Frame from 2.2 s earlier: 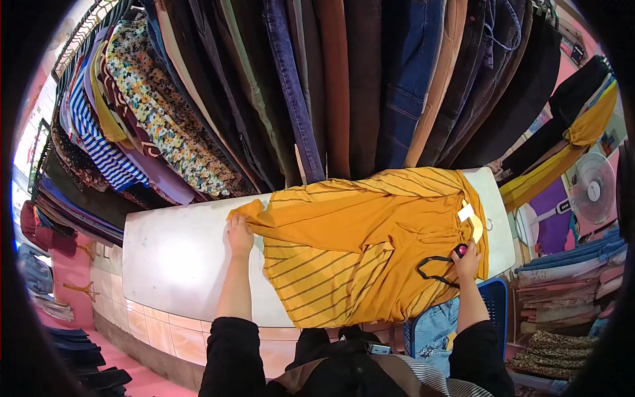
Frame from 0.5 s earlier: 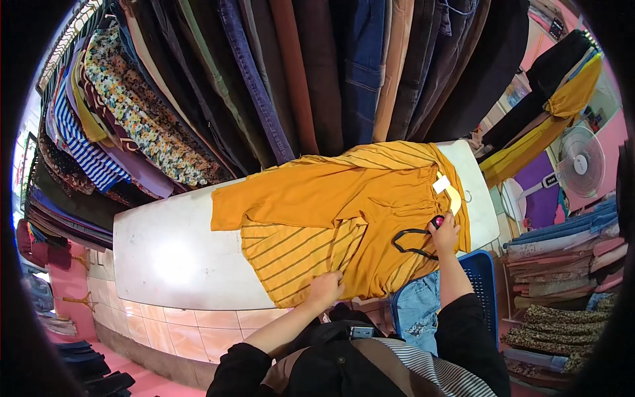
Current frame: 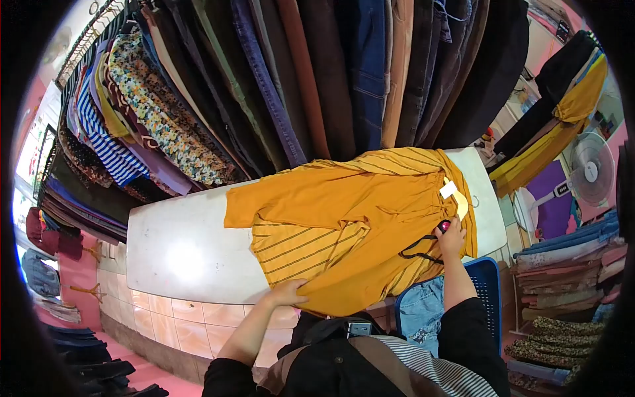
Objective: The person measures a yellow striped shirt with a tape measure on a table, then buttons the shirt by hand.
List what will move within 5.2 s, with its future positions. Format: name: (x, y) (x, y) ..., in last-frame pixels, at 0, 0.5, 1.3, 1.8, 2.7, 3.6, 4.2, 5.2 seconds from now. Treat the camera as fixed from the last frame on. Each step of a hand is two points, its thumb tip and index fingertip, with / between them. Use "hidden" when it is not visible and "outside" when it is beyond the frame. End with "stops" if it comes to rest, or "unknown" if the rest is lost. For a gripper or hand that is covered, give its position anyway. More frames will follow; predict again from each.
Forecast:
mustard yellow trousers: (362, 213) (347, 217) (340, 225) (348, 223) stops
pink and black tape measure: (443, 226) (445, 225) (385, 238) (297, 274) (392, 242) (464, 217) (446, 181) (369, 218)
left hand: (308, 301)/(309, 285) (246, 258)/(240, 257) (238, 235)/(233, 218) (239, 260)/(240, 250) (223, 262)/(219, 265) (215, 255)/(213, 257) (222, 208)/(219, 211) (333, 224)/(333, 213)
right hand: (438, 231)/(454, 219) (438, 230)/(454, 218) (372, 238)/(390, 230) (280, 281)/(290, 271) (378, 247)/(387, 239) (453, 219)/(466, 216) (441, 185)/(453, 182) (363, 224)/(371, 210)

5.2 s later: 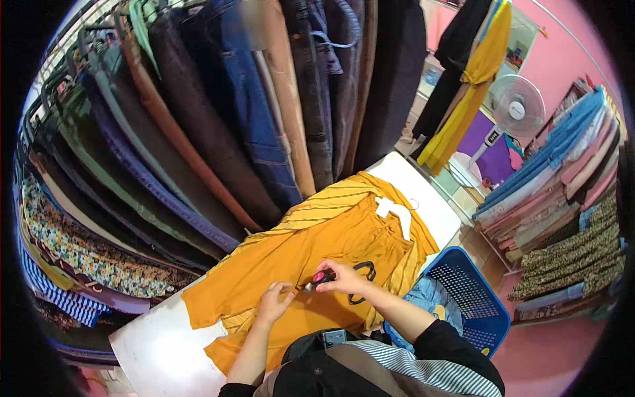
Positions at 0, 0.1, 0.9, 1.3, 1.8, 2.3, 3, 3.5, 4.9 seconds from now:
yellow striped shirt: (317, 208) (317, 208) (317, 208) (317, 208) (315, 213) (302, 237) (221, 340) outside outside
mustard yellow trousers: (303, 263) (303, 263) (303, 263) (303, 263) (303, 263) (316, 294) (258, 365) (285, 385) outside
wooden clothes hanger: (398, 209) (398, 209) (398, 209) (398, 209) (391, 216) (391, 216) (264, 380) outside outside
pink and black tape measure: (322, 277) (366, 247) (441, 212) stops
left hand: (293, 295)/(287, 285) (296, 303)/(279, 278) (281, 331)/(261, 298) (278, 295)/(266, 278) (288, 235)/(287, 230) (275, 297)/(275, 294) (205, 384)/(189, 368) outside outside
right hand: (319, 288)/(321, 271) (364, 259)/(368, 244) (440, 214)/(445, 205) (414, 241)/(415, 240) (398, 239)/(405, 234) (401, 244)/(409, 237) (306, 386)/(308, 389) outside outside

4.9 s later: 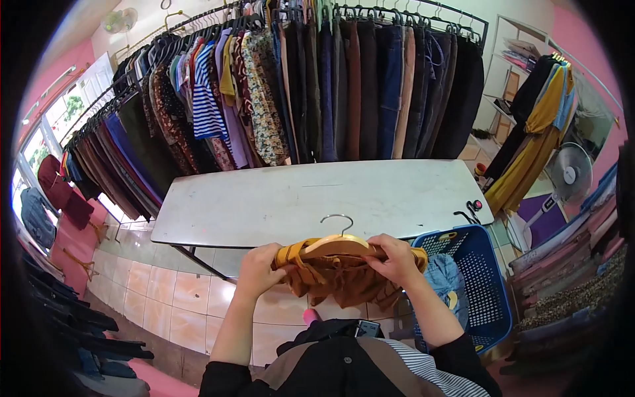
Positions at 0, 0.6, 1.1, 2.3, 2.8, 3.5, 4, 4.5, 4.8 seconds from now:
yellow striped shirt: (322, 275) (317, 267) (308, 280) (331, 222) (326, 213) (327, 198) stops
mustard yellow trousers: (342, 281) (328, 269) (310, 284) (317, 198) hidden hidden hidden hidden hidden
wooden clothes hanger: (339, 245) (317, 241) (295, 262) (319, 163) (329, 167) (327, 156) stops
left hand: (292, 271)/(281, 256) (273, 271)/(257, 263) (246, 285)/(236, 277) (286, 183)/(275, 187) (309, 215)/(308, 202) (316, 189)/(312, 186) (323, 185)/(319, 181) (314, 179)/(315, 181) (314, 179)/(315, 180)
right hand: (367, 257)/(371, 242) (383, 255)/(396, 238) (385, 253)/(386, 249) (378, 193)/(382, 184) (362, 193)/(369, 190) (344, 182)/(347, 180) (331, 179)/(332, 175) (329, 176)/(332, 174) (330, 174)/(331, 175)

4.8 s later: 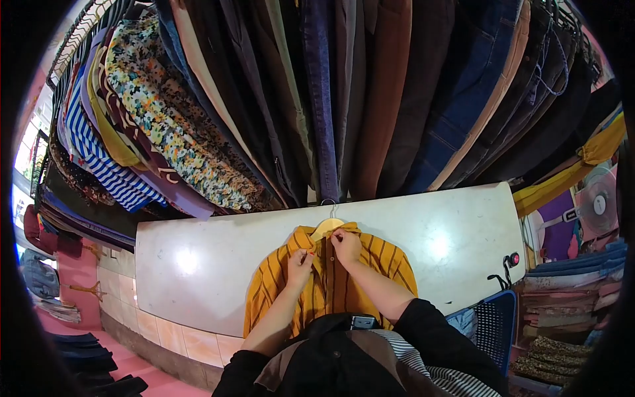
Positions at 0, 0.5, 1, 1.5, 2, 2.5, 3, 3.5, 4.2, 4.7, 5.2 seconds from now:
left hand: (309, 254)/(311, 254) (271, 257)/(273, 257) (265, 257)/(267, 259) (299, 265)/(296, 262) (319, 253)/(316, 250) (318, 247)/(316, 246) (320, 248)/(319, 244) (320, 253)/(320, 250) (321, 253)/(321, 252) stops
right hand: (333, 236)/(335, 236) (342, 255)/(348, 253) (300, 256)/(304, 254) (301, 219)/(301, 221) (352, 262)/(350, 264) (326, 240)/(329, 240) (326, 247)/(328, 246) (328, 250)/(329, 252) stops

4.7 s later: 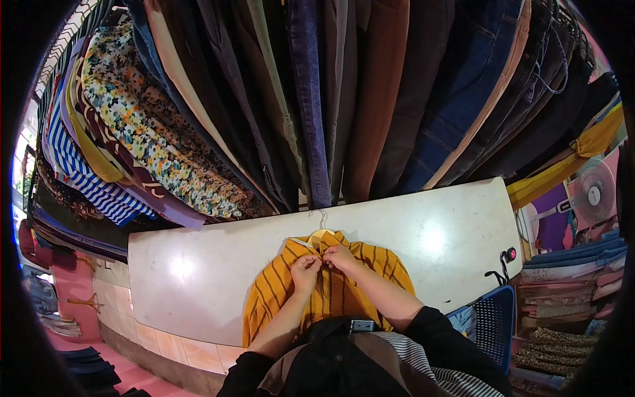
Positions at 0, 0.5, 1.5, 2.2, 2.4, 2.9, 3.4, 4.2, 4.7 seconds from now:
left hand: (319, 260)/(318, 258) (319, 263)/(317, 256) (316, 259)/(317, 260) (315, 257)/(317, 259) (314, 258)/(316, 260) (314, 253)/(312, 253) (319, 287)/(313, 283) (308, 283)/(304, 285) (315, 290)/(314, 288)
right hand: (323, 256)/(322, 258) (321, 258)/(325, 257) (323, 261)/(324, 255) (326, 258)/(329, 253) (333, 257)/(333, 246) (339, 269)/(334, 264) (326, 278)/(326, 274) (326, 279)/(326, 276) (324, 287)/(325, 285)

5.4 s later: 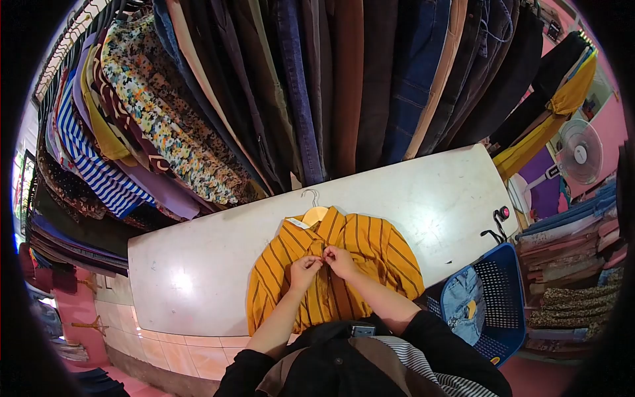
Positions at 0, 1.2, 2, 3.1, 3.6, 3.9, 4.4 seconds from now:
yellow striped shirt: (329, 273) (327, 265) (325, 240) (325, 252) stops
left hand: (319, 261)/(320, 260) (309, 264)/(294, 244) (321, 248)/(314, 244) (318, 255)/(315, 250) (318, 256)/(317, 253) stops
right hand: (326, 258)/(325, 256) (355, 246)/(356, 224) (328, 237)/(327, 232) (324, 249)/(324, 250) (325, 249)/(324, 248) (323, 249)/(323, 247) (323, 249)/(326, 243)

